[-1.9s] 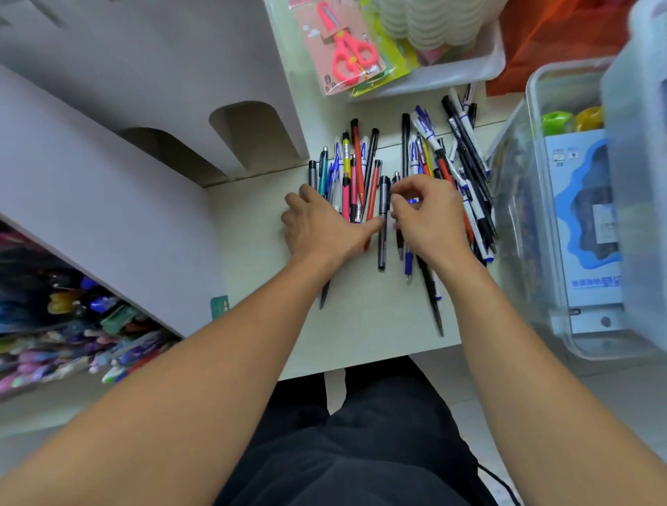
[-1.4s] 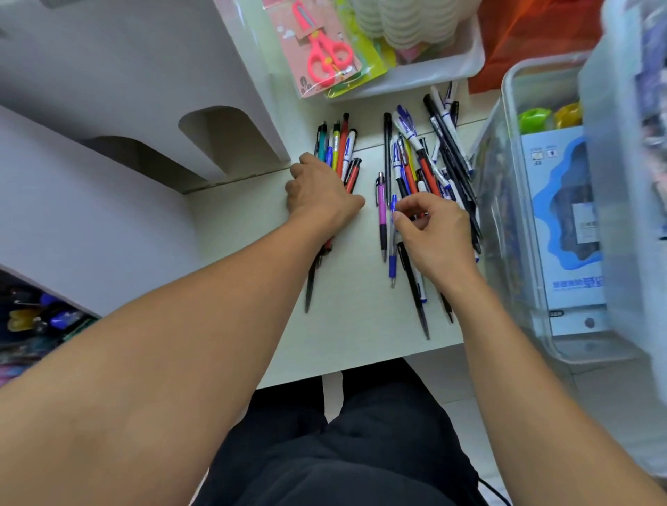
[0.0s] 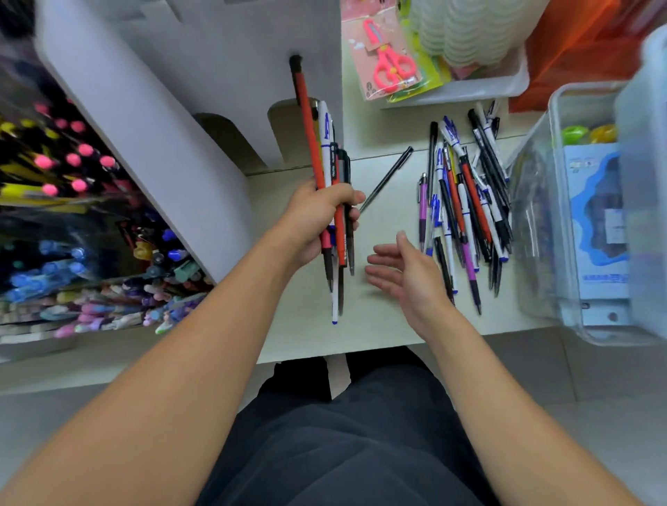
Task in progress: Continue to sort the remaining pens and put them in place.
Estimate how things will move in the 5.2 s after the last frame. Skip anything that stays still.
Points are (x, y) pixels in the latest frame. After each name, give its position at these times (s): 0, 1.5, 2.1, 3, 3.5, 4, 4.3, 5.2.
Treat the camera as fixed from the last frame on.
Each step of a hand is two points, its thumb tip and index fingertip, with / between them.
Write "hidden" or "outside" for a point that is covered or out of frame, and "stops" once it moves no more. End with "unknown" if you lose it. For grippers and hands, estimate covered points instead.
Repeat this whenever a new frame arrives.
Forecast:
bunch of assorted pens: (333, 209) (91, 220) outside outside outside outside outside outside
red pen with black cap: (312, 146) outside (12, 286) hidden hidden hidden hidden hidden
pair of white pens with blue clips: (327, 167) hidden outside outside outside outside outside outside
orange-red pen: (340, 219) hidden outside outside outside outside outside outside
white pen with blue end: (336, 282) hidden (0, 431) outside outside outside outside outside
black capped pen: (349, 224) (309, 290) stops
left hand: (357, 202)/(351, 193) (136, 274)/(113, 210) outside (18, 359)/outside outside outside outside outside

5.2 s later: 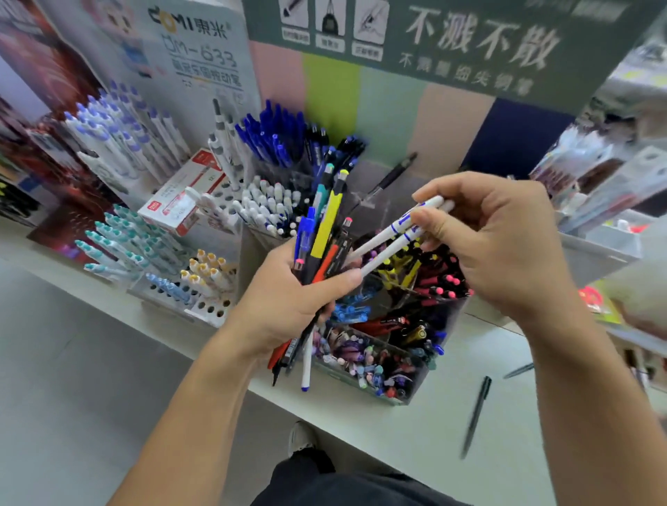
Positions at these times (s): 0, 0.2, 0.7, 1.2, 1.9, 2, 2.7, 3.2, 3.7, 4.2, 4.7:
bunch of assorted pens: (315, 282) (318, 270) (278, 286) (320, 311) (318, 325) (319, 325) (288, 312) (310, 302) (356, 302) (324, 287) (327, 305)
pair of white pens with blue clips: (394, 237) (379, 222) (299, 223) (363, 254) (355, 267) (357, 265) (419, 130) (381, 190) stops
clear pen with black grip: (384, 182) (381, 182) (374, 184) (440, 319) (406, 338) (405, 335) hidden hidden hidden hidden hidden
dark olive pen: (431, 198) (431, 198) (431, 198) (431, 198) (431, 198) (431, 198) (431, 198) (431, 198) (431, 198) (416, 217) (449, 313)
black and grey labelled pen: hidden hidden (281, 312) (319, 342) (318, 352) (320, 354) (288, 328) (311, 329) (351, 328) (320, 318) (322, 333)
orange-red pen: (307, 303) (317, 291) (271, 312) (311, 336) (310, 349) (312, 348) (278, 333) (301, 324) (344, 317) (315, 307) (316, 328)
white pen with blue end: (310, 349) (309, 349) (296, 355) (325, 380) (327, 402) (328, 398) (307, 366) (322, 367) (355, 371) (336, 351) (335, 368)
yellow mechanical pencil: (324, 232) (331, 227) (258, 241) (316, 265) (313, 279) (314, 277) (274, 253) (309, 244) (371, 243) (328, 226) (332, 249)
blue and clear ballpoint pen: (303, 240) (308, 238) (245, 254) (301, 274) (299, 288) (300, 285) (264, 264) (297, 260) (353, 259) (314, 240) (318, 261)
teal mechanical pencil: (318, 203) (322, 200) (245, 221) (308, 245) (305, 257) (306, 253) hidden hidden (370, 222) (323, 206) (329, 227)
left hand: (356, 274)/(352, 257) (359, 271)/(351, 256) (308, 266)/(312, 272) (357, 301)/(347, 300) (353, 312)/(349, 307) (354, 311)/(350, 306) (328, 285)/(323, 268) (354, 296)/(343, 278) (408, 304)/(398, 289) (372, 275)/(354, 261) (377, 302)/(357, 281)
right hand: (413, 215)/(415, 204) (385, 185)/(389, 185) (401, 157)/(397, 150) (452, 302)/(451, 304) (398, 337)/(419, 356) (398, 336)/(426, 355) (427, 83)/(434, 123) (366, 200)/(375, 213) (394, 246)/(404, 249) (459, 173)/(448, 167) (466, 279)/(482, 305)

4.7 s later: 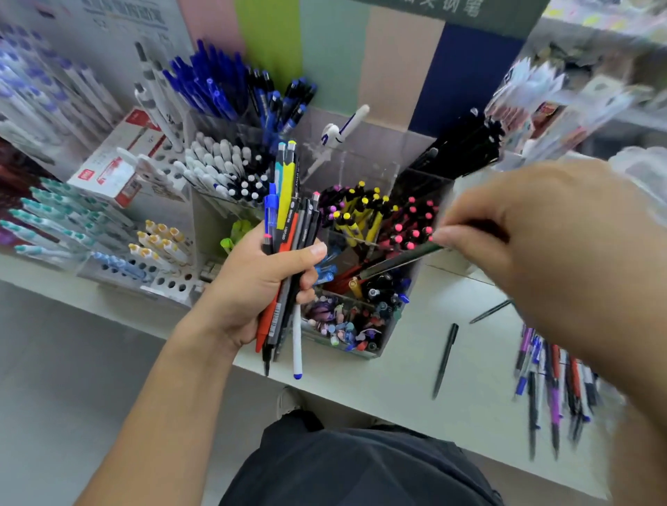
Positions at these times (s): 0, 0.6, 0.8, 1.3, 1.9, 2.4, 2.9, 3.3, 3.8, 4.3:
bunch of assorted pens: (285, 263) (286, 284) (286, 287) (294, 289) (294, 262) (313, 259) (271, 277) (303, 287) (294, 288) (290, 284)
dark olive pen: (406, 258) (366, 277) hidden hidden hidden hidden hidden hidden hidden hidden
slim black pen: hidden hidden hidden (332, 260) (511, 114) hidden hidden hidden hidden hidden
pink mechanical pencil: hidden hidden hidden (325, 252) (327, 213) (352, 225) (437, 190) (409, 224) (404, 210) (393, 235)
black and grey labelled pen: (281, 292) (284, 305) (280, 318) (289, 321) (295, 288) (316, 281) (277, 293) (311, 292) (304, 294) (308, 287)
orange-red pen: (274, 287) (274, 300) (273, 306) (280, 308) (285, 278) (304, 285) (268, 299) (299, 298) (294, 302) (290, 305)
white pen with blue end: (297, 326) (305, 341) (293, 349) (309, 348) (312, 315) (327, 324) (283, 336) (314, 335) (308, 333) (303, 333)
yellow mechanical pencil: (285, 203) (281, 220) (294, 224) (291, 229) (289, 192) (309, 190) (268, 212) (308, 219) (297, 222) (289, 224)
blue and clear ballpoint pen: (270, 217) (272, 236) (277, 236) (277, 242) (274, 208) (293, 208) (253, 230) (292, 230) (281, 235) (277, 236)
teal mechanical pencil: (278, 179) (286, 196) (288, 202) (284, 208) (275, 172) (298, 165) (255, 191) (295, 201) (284, 201) hidden
left hand: (335, 255)/(315, 237) (325, 273)/(325, 254) (330, 285)/(318, 265) (331, 273)/(332, 258) (338, 238)/(321, 232) (364, 253)/(360, 234) (315, 255)/(301, 241) (334, 257)/(333, 249) (327, 255)/(321, 243) (333, 264)/(327, 248)
right hand: (417, 218)/(436, 245) (371, 282)/(383, 297) (334, 210)/(337, 238) (340, 236)/(336, 243) (618, 30)/(590, 26) (410, 124)/(411, 144) (465, 144)/(464, 135) (413, 204)/(417, 206) (400, 201)/(399, 209) (394, 216)/(392, 223)

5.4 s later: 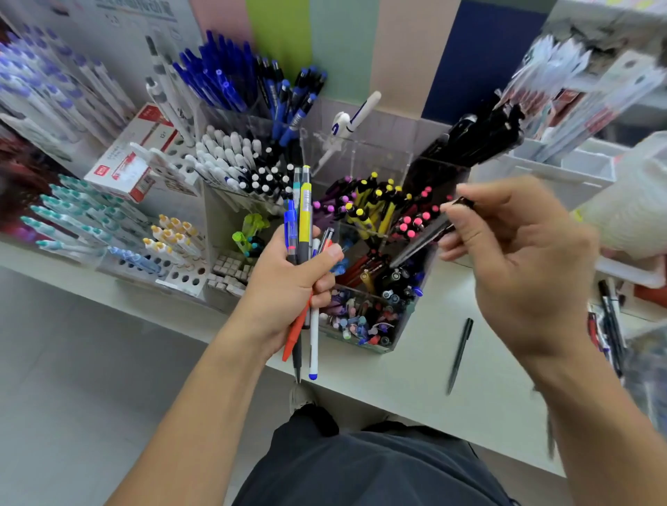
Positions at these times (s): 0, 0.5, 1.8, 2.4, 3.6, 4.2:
bunch of assorted pens: (303, 276) (301, 287) (255, 274) (279, 283) (277, 261) (299, 270)
black and grey labelled pen: (427, 236) (382, 263) hidden hidden hidden hidden
orange-red pen: (303, 308) (301, 312) (361, 257) hidden hidden hidden
white pen with blue end: (315, 311) (317, 325) (277, 308) (301, 319) (327, 112) (327, 112)
yellow mechanical pencil: (305, 224) (300, 228) (245, 224) (279, 231) (307, 227) (408, 173)
blue and clear ballpoint pen: (291, 232) (290, 235) (234, 235) (268, 249) (272, 227) (296, 240)
teal mechanical pencil: (297, 200) hidden hidden hidden (298, 208) (322, 217)
grey pen with black cap: hidden (310, 241) (262, 236) (295, 247) (315, 234) (331, 251)
pink mechanical pencil: hidden hidden (252, 320) (270, 343) (252, 336) (274, 337)
left hand: (339, 249)/(321, 239) (340, 270)/(328, 242) (290, 240)/(273, 220) (319, 268)/(313, 231) (308, 244)/(318, 220) (334, 262)/(338, 238)
right hand: (461, 205)/(465, 191) (379, 261)/(379, 248) (397, 224)/(396, 220) (328, 246)/(326, 263) (299, 163)/(316, 184) (434, 114)/(422, 90)

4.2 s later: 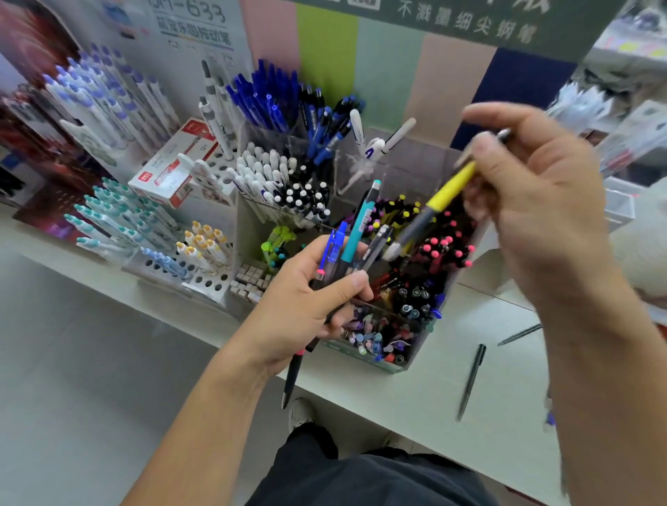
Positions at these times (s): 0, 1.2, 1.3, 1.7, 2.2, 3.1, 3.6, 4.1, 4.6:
bunch of assorted pens: (331, 282) (242, 258) (240, 254) (239, 255) (242, 256) (231, 316) (238, 306) (267, 295) hidden
yellow mechanical pencil: (443, 198) (389, 136) (357, 87) (308, 92) (325, 92) (338, 277) (327, 288) (357, 316) (482, 335)
blue and clear ballpoint pen: (330, 254) (344, 68) (317, 28) (277, 68) hidden hidden hidden hidden hidden
teal mechanical pencil: (356, 234) (222, 207) (223, 203) (234, 198) (245, 209) (317, 220) hidden hidden hidden
grey pen with black cap: (363, 266) (240, 232) (240, 230) (247, 236) (254, 231) (237, 294) (251, 278) (294, 270) (447, 257)
pink mechanical pencil: (303, 344) (254, 304) (245, 309) (234, 312) (235, 313) (226, 351) (227, 343) (249, 332) (343, 320)
left hand: (365, 276)/(370, 254) (225, 215)/(251, 213) (225, 215)/(250, 216) (239, 217)/(253, 222) (252, 225)/(260, 218) (240, 282)/(255, 267) (254, 269)/(255, 271) (291, 277)/(295, 265) (381, 242)/(393, 258)
right hand: (472, 146)/(461, 125) (357, 7)/(365, 30) outside (262, 41)/(281, 56) (288, 62)/(309, 73) (318, 210)/(314, 215) (297, 234)/(305, 226) (321, 246)/(316, 237) (487, 251)/(485, 265)

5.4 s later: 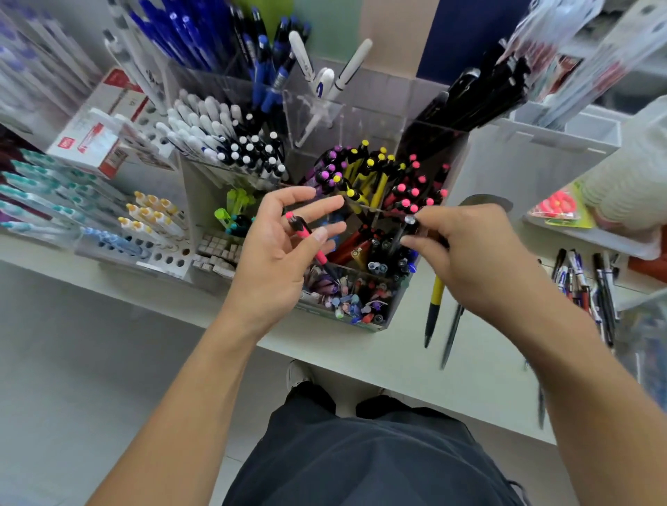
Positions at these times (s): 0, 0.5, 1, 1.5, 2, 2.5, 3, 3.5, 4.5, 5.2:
yellow mechanical pencil: (436, 297) (440, 311) (416, 300) (486, 231) (450, 254) (454, 234) (408, 144) (384, 179) hidden hidden
grey pen with black cap: (401, 238) (399, 256) hidden hidden hidden hidden hidden hidden hidden hidden
pink mechanical pencil: (315, 250) (330, 241) (338, 204) (470, 133) (431, 194) hidden hidden hidden hidden hidden
black capped pen: (452, 334) (452, 334) (452, 334) (452, 334) (452, 334) (452, 334) (452, 334) (452, 334) (452, 334) (480, 303)
left hand: (322, 231)/(316, 198) (347, 225)/(347, 194) (354, 209)/(346, 186) (479, 140)/(483, 67) (369, 194)/(369, 176) (339, 177)/(352, 161) (325, 185)/(326, 170) (348, 192)/(335, 190) (543, 308)/(516, 295) (492, 293)/(477, 292)
right hand: (403, 236)/(443, 249) (399, 260)/(429, 273) (381, 249)/(388, 260) (461, 148)/(462, 144) (433, 190)/(428, 174) (429, 167)/(434, 170) (392, 115)/(406, 119) (384, 174)/(401, 159) (572, 322)/(574, 318) (535, 316)/(543, 301)

